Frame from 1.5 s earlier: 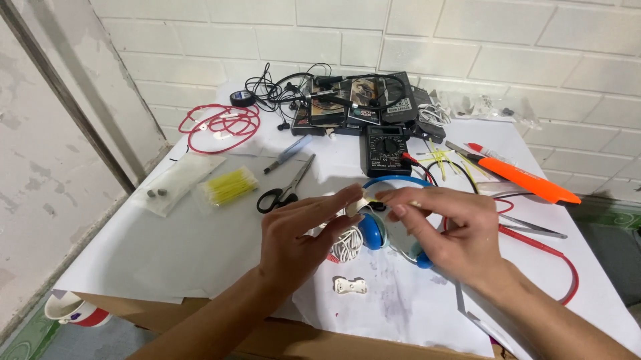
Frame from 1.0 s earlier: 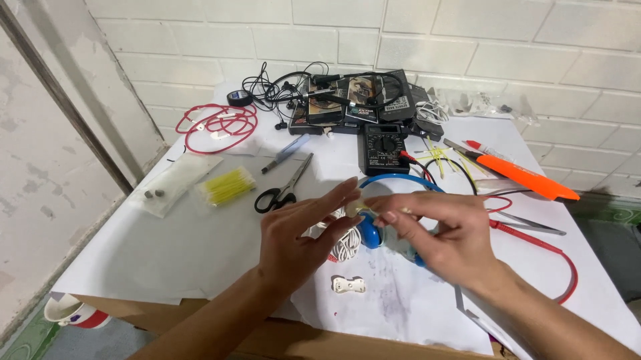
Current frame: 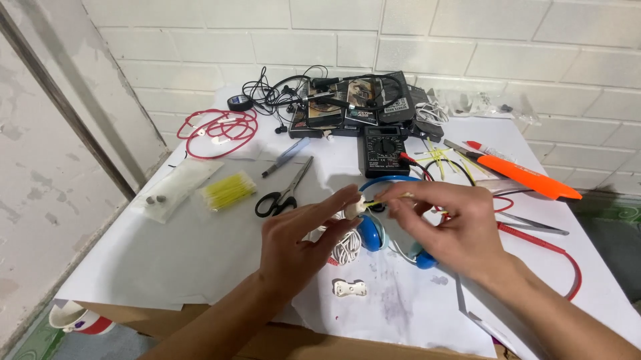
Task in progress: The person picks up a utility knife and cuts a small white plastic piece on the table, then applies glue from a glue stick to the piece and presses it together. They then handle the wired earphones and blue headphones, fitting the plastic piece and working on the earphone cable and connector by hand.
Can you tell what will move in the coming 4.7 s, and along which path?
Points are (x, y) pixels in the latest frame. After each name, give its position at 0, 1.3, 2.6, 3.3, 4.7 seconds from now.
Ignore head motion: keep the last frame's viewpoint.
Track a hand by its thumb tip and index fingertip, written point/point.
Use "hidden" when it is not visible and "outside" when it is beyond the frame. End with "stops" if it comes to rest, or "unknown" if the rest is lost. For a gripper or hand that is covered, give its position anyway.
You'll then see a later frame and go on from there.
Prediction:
white plastic casing half: (355, 208) (358, 209) (352, 202) (363, 220) (356, 219)
yellow cotton swab: (387, 199) (402, 192) (408, 184) (397, 215) (380, 220)
left hand: (350, 221)/(353, 189) (353, 221)/(355, 187) (351, 219)/(344, 181) (356, 236)/(361, 192) (352, 223)/(355, 187)
right hand: (393, 200)/(385, 193) (419, 186)/(412, 190) (421, 191)/(412, 189) (408, 219)/(402, 217) (384, 220)/(375, 220)

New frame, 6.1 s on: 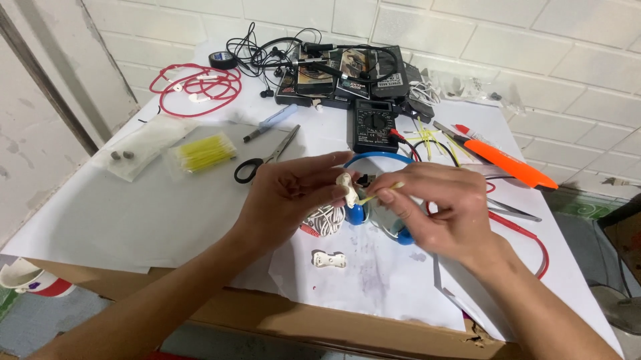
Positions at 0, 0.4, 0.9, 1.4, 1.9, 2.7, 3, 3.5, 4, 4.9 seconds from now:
white plastic casing half: (348, 189) (349, 198) (350, 203) (351, 196) (343, 186) (341, 189) (339, 189) (342, 191) (339, 191) (387, 276)
yellow cotton swab: (379, 194) (378, 193) (386, 184) (371, 190) (379, 209) (377, 196) (372, 195) (375, 194) (380, 204) (467, 140)
left hand: (340, 194)/(348, 155) (342, 194)/(351, 161) (342, 199)/(352, 179) (342, 194)/(355, 172) (333, 181)/(346, 164) (328, 180)/(344, 162) (328, 185)/(339, 166) (327, 187)/(339, 170) (328, 186)/(339, 167) (378, 281)/(379, 281)
right hand: (381, 189)/(375, 190) (376, 191)/(375, 194) (392, 181)/(383, 184) (384, 203)/(374, 213) (385, 215)/(376, 223) (381, 210)/(370, 198) (379, 210)/(369, 200) (381, 203)/(369, 193) (379, 216)/(369, 204) (484, 155)/(478, 148)

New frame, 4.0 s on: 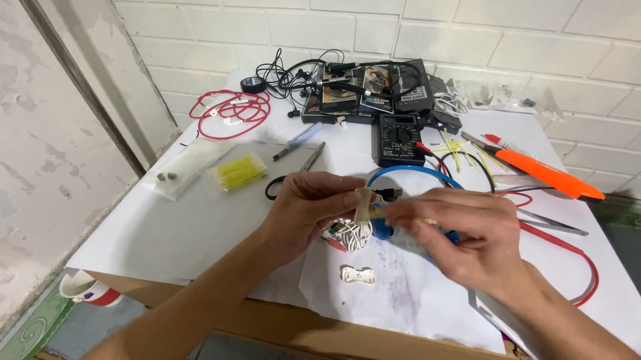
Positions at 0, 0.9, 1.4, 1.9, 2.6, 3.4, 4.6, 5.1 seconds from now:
white plastic casing half: (363, 205) (409, 289) (399, 297) stops
yellow cotton swab: (403, 217) (495, 150) (469, 152) hidden hidden hidden hidden hidden
black-handled scissors: (299, 175) (299, 175) (299, 175) (299, 175) (316, 166) (314, 174) stops
left hand: (352, 200)/(362, 182) (404, 294)/(405, 293) (334, 168)/(306, 175) (310, 194)/(280, 174) (330, 181)/(300, 134) (263, 82)/(223, 10) (293, 156)/(278, 148) (310, 144)/(282, 128)
right hand: (402, 229)/(391, 218) (514, 166)/(507, 158) (470, 164)/(464, 148) (526, 123)/(538, 101) (499, 143)/(488, 125) (609, 131)/(634, 110) (487, 140)/(518, 86) (484, 140)/(513, 90)

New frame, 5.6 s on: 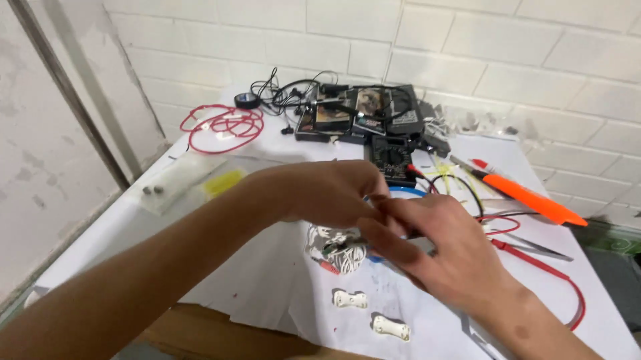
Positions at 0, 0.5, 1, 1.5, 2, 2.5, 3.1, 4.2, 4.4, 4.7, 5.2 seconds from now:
white plastic casing half: (391, 327) (391, 327) (389, 322) (393, 321) (395, 321) (393, 323) (392, 327) (396, 329) (405, 332) (393, 335) (399, 345)
light blue pen-shaped tool: (386, 220) (442, 251) (442, 334) (449, 339) (454, 334) (455, 334) (455, 339) (456, 342) (458, 347) (442, 354) (448, 350)
left hand: (381, 234)/(375, 242) (343, 230)/(339, 223) (384, 342)/(378, 306) (387, 328)/(382, 323) (392, 331)/(381, 324) (391, 333)/(380, 318) (387, 340)/(376, 327) (393, 340)/(383, 323) (392, 334)/(387, 326) (387, 343)/(382, 320) outside/(381, 337)
right hand: (365, 231)/(392, 253) (482, 289)/(427, 260) outside/(407, 325) outside/(423, 338) outside/(428, 333) outside/(431, 341) outside/(430, 343) outside/(431, 343) outside/(425, 347) outside/(413, 358) outside/(424, 359)

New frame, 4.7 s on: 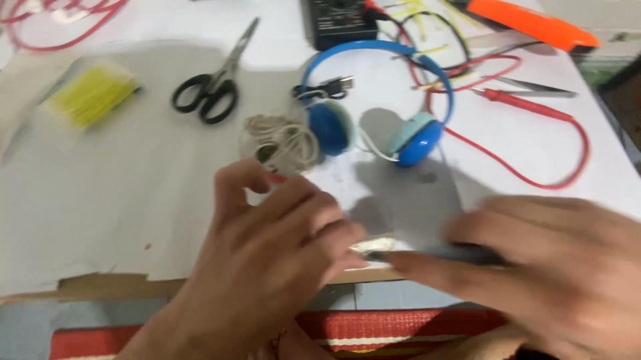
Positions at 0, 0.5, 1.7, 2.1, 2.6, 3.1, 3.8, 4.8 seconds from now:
white plastic casing half: (373, 245) (380, 253) (377, 246) (389, 250) (375, 255) (379, 253) stops
light blue pen-shaped tool: (439, 256) (445, 249) (456, 248) (443, 254) (433, 249) (462, 243) (465, 249) (422, 258)
left hand: (365, 253)/(355, 232) (375, 273)/(357, 248) (372, 255)/(351, 240) (369, 250)/(370, 245) (375, 266)/(349, 251) (370, 262)/(349, 253) (368, 269)/(348, 260) (369, 269)/(358, 255)
right hand: (456, 301)/(400, 265) (466, 287)/(413, 263) (498, 283)/(430, 270) (474, 296)/(406, 271) (455, 288)/(397, 257) (490, 264)/(431, 268) (498, 285)/(438, 269) (467, 270)/(415, 257)

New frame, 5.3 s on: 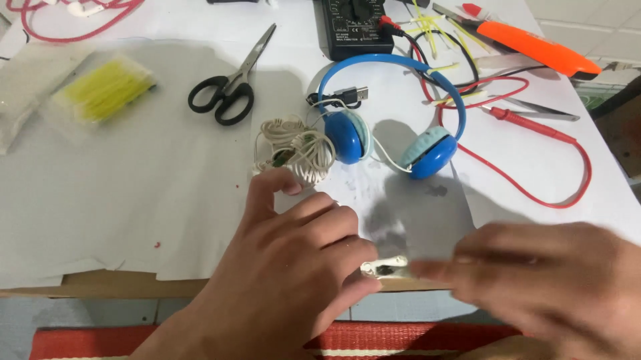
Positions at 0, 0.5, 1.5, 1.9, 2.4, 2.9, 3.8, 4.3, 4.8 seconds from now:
white plastic casing half: (385, 267) (387, 265) (382, 263) (391, 265) (417, 288) (408, 232) (404, 221) stops
white plastic casing half: hidden hidden hidden hidden hidden (327, 209) (317, 253) (336, 254) (338, 251)
light blue pen-shaped tool: (441, 265) (433, 261) (467, 258) (466, 262) (586, 326) (462, 250) (375, 256) (418, 245) (418, 252)
left hand: (373, 283)/(368, 262) (373, 277)/(356, 271) (378, 277)/(355, 272) (382, 280)/(359, 278) (395, 287)/(394, 277) (67, 137)/outside (312, 276)/(301, 258) (312, 275)/(303, 256) (325, 274)/(315, 255)
right hand: (468, 302)/(417, 281) (487, 276)/(414, 256) (506, 287)/(433, 268) (504, 299)/(436, 268) (460, 349)/(508, 240) (436, 264)/(433, 244) (391, 278)/(339, 256) (441, 262)/(381, 257) (434, 273)/(382, 251)

